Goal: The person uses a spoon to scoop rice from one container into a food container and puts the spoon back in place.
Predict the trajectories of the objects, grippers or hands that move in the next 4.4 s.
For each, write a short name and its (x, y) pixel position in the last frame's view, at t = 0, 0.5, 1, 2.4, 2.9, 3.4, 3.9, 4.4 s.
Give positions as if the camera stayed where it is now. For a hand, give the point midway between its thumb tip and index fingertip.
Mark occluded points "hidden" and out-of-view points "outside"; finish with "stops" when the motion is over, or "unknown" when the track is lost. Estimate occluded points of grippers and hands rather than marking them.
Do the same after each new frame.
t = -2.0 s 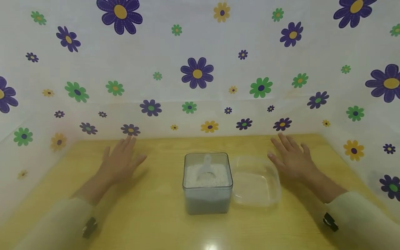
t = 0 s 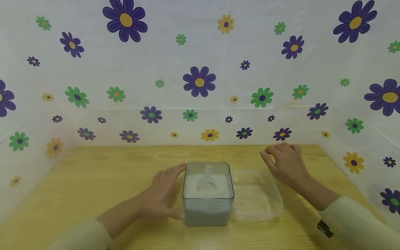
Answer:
translucent white plastic scoop: (208, 179) (208, 179) (206, 180) (210, 182) (216, 183) stops
left hand: (182, 184) (187, 185) (190, 189) stops
right hand: (253, 153) (224, 152) (199, 165) (208, 164) (213, 169) (219, 168) (224, 169) (223, 169)

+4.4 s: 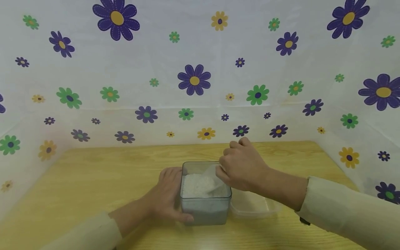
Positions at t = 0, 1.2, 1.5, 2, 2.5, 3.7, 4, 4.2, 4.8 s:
translucent white plastic scoop: (212, 182) (210, 169) (214, 165) (235, 157) (256, 160) (250, 177) (256, 178) (258, 176) (255, 154)
right hand: (218, 167) (227, 161) (231, 159) (249, 154) (268, 159) (264, 170) (265, 168) (266, 166) (269, 147)

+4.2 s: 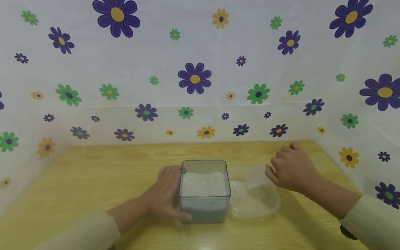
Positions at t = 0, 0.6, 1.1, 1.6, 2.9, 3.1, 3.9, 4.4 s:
translucent white plastic scoop: (258, 176) (255, 154) (242, 148) (229, 156) (204, 172) (203, 173) (202, 174) (208, 167)
right hand: (265, 166) (269, 146) (257, 142) (245, 147) (216, 159) (215, 160) (216, 163) (224, 160)

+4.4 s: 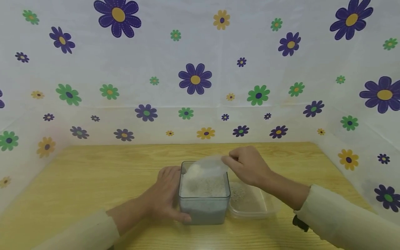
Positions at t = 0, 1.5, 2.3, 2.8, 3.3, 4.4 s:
translucent white plastic scoop: (208, 167) (272, 168) (278, 170) (265, 153) (231, 152) (201, 184)
right hand: (224, 161) (282, 164) (286, 161) (277, 145) (242, 141) (204, 170)

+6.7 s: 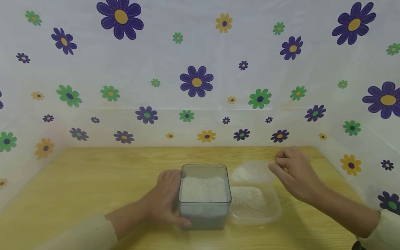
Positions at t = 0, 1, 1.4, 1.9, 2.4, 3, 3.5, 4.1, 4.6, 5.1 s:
translucent white plastic scoop: (254, 172) (260, 198) (261, 179) (229, 159) (206, 179) (206, 181) (207, 183) (207, 186) (206, 186) (205, 182)
right hand: (265, 168) (263, 183) (264, 164) (242, 150) (214, 162) (207, 167) (205, 168) (205, 171) (210, 173) (213, 171)

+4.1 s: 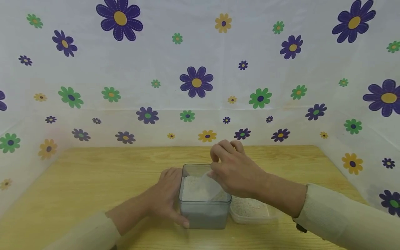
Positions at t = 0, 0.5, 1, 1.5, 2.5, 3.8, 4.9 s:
translucent white plastic scoop: (208, 186) (207, 185) (205, 182) (213, 176) (224, 169) (285, 192) (217, 174)
left hand: (186, 193) (187, 194) (185, 189) (191, 184) (187, 185) (188, 192) (191, 193)
right hand: (206, 171) (211, 173) (213, 171) (226, 171) (236, 167) (289, 183) (224, 155)

